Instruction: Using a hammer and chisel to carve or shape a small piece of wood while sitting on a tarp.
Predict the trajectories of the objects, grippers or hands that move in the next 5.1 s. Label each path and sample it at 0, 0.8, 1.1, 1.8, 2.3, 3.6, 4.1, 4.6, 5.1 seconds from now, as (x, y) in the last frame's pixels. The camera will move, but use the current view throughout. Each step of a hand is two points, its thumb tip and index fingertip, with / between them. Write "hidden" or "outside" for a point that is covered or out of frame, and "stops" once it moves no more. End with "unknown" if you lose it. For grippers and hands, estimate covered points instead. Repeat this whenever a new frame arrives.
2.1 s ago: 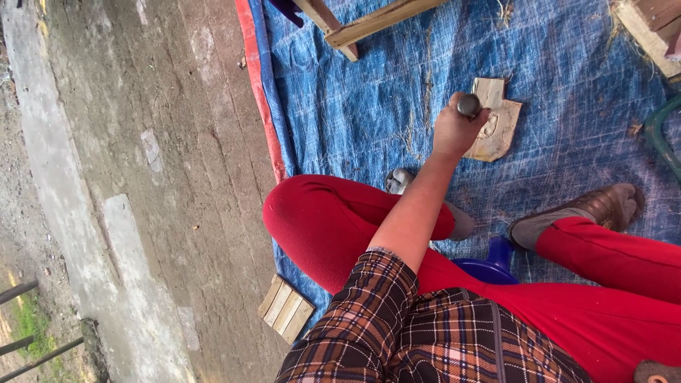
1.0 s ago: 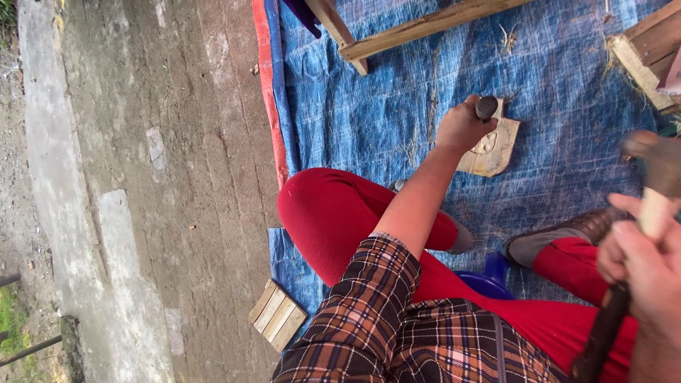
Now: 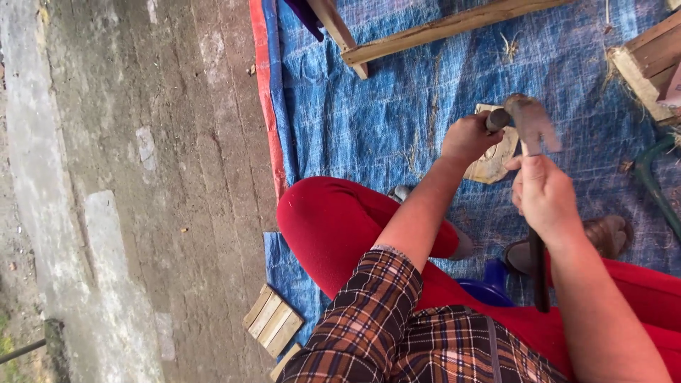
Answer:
claw hammer: (533, 181) (582, 169) (593, 171) (587, 177) (575, 172) (556, 175) (557, 174) (580, 170) (533, 179)
right hand: (530, 156)/(511, 169) (601, 156)/(553, 160) (618, 161)/(562, 154) (601, 193)/(545, 171) (579, 198)/(547, 140) (559, 188)/(520, 172) (547, 178)/(524, 165) (585, 155)/(551, 162) (527, 157)/(508, 174)

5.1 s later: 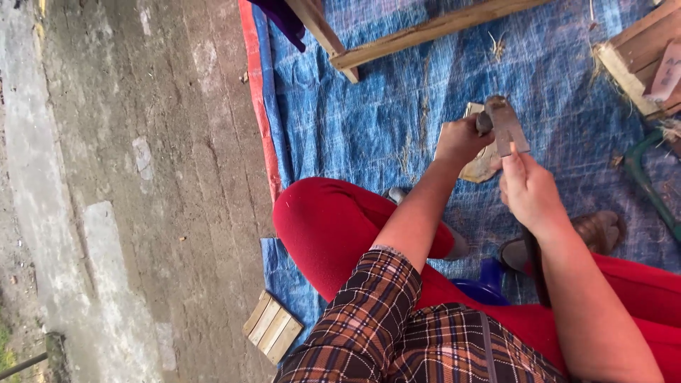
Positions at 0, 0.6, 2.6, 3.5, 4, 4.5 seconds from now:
dark-handled chisel: (482, 124) (481, 129) (450, 162) (454, 160) (446, 156) (449, 147)
claw hammer: (519, 176) (546, 177) (496, 271) (496, 271) (500, 272) (508, 258)
left hand: (492, 134)/(482, 128) (491, 135)/(481, 125) (467, 174)/(448, 171) (469, 173)/(452, 167) (461, 167)/(449, 161) (464, 157)/(453, 151)
right hand: (512, 154)/(495, 171) (551, 150)/(519, 162) unknown

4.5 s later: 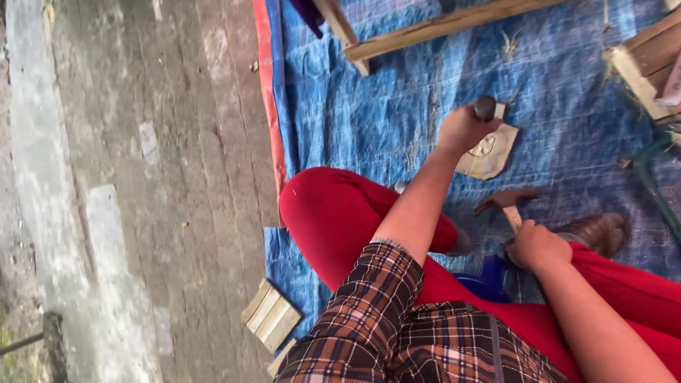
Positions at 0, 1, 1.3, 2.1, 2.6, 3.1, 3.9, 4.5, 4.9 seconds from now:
dark-handled chisel: (483, 111) (506, 95) (509, 93) (513, 100) (516, 93) (517, 97) (518, 103) stops
claw hammer: (522, 236) (548, 234) (573, 203) (602, 160) (615, 158) (578, 161) (563, 167) (571, 162) (628, 171)
left hand: (498, 123)/(486, 116) (515, 110)/(511, 95) (517, 108)/(511, 91) (517, 113)/(513, 100) (521, 107)/(512, 104) (524, 114)/(516, 103) (527, 117)/(519, 105) stops
right hand: (507, 250)/(529, 236) (531, 210)/(535, 212) (571, 177)/(561, 167) (584, 169)/(593, 144) (600, 159)/(600, 149) (565, 160)/(581, 141) (562, 166)/(574, 162) (562, 163)/(568, 158) (626, 163)/(618, 157)

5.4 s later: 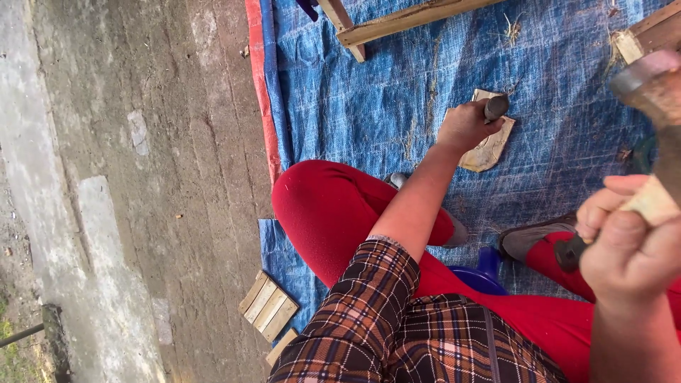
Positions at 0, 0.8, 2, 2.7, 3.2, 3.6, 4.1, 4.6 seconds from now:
dark-handled chisel: (494, 110) (493, 109) (493, 116) (492, 109) (496, 113) (501, 115) (472, 91) (451, 125)
claw hammer: (644, 200) (550, 170) (535, 173) (598, 172) (538, 170) (554, 170) (551, 211) (511, 223)
left hand: (499, 123)/(493, 113) (498, 121)/(490, 111) (499, 126)/(492, 118) (499, 123)/(493, 119) (503, 126)/(496, 118) (503, 129)/(496, 122) (488, 103)/(472, 110) (462, 116)/(450, 128)
right hand: (620, 200)/(610, 183) (541, 166)/(544, 161) (530, 169)/(540, 163) (590, 164)/(583, 162) (531, 170)/(542, 162) (533, 176)/(548, 167) (542, 181)/(537, 185) (503, 194)/(497, 202)

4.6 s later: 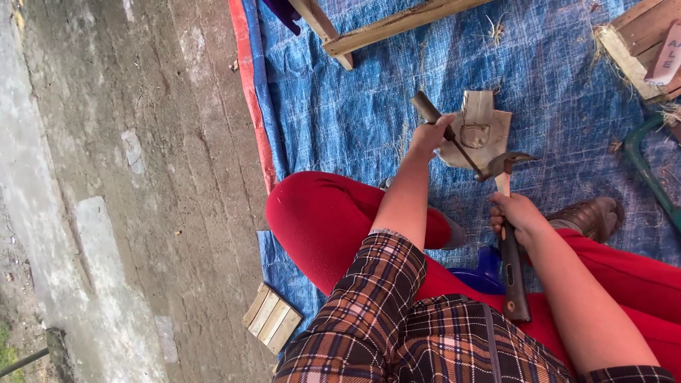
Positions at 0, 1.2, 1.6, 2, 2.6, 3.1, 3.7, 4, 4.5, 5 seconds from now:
dark-handled chisel: (442, 126) (469, 105) (476, 107) (488, 102) (494, 98) (499, 104) (509, 101) stops
claw hammer: (507, 218) (533, 210) (534, 209) (531, 211) (528, 211) (592, 180) (606, 174) (561, 175) (602, 171) (613, 172)
left hand: (452, 115)/(441, 128) (484, 115)/(482, 108) (492, 118)/(486, 104) (496, 119)/(491, 103) (503, 117)/(500, 102) (498, 125)/(501, 109) (507, 121)/(509, 109) (510, 119)/(506, 109) (513, 112)/(507, 103) (514, 113)/(506, 102)
right hand: (497, 190)/(491, 199) (534, 181)/(534, 185) (534, 180)/(534, 185) (530, 181)/(531, 186) (528, 183)/(528, 188) (587, 177)/(572, 167) (588, 181)/(576, 166) (560, 163)/(549, 160) (604, 163)/(580, 161) (607, 174)/(589, 163)

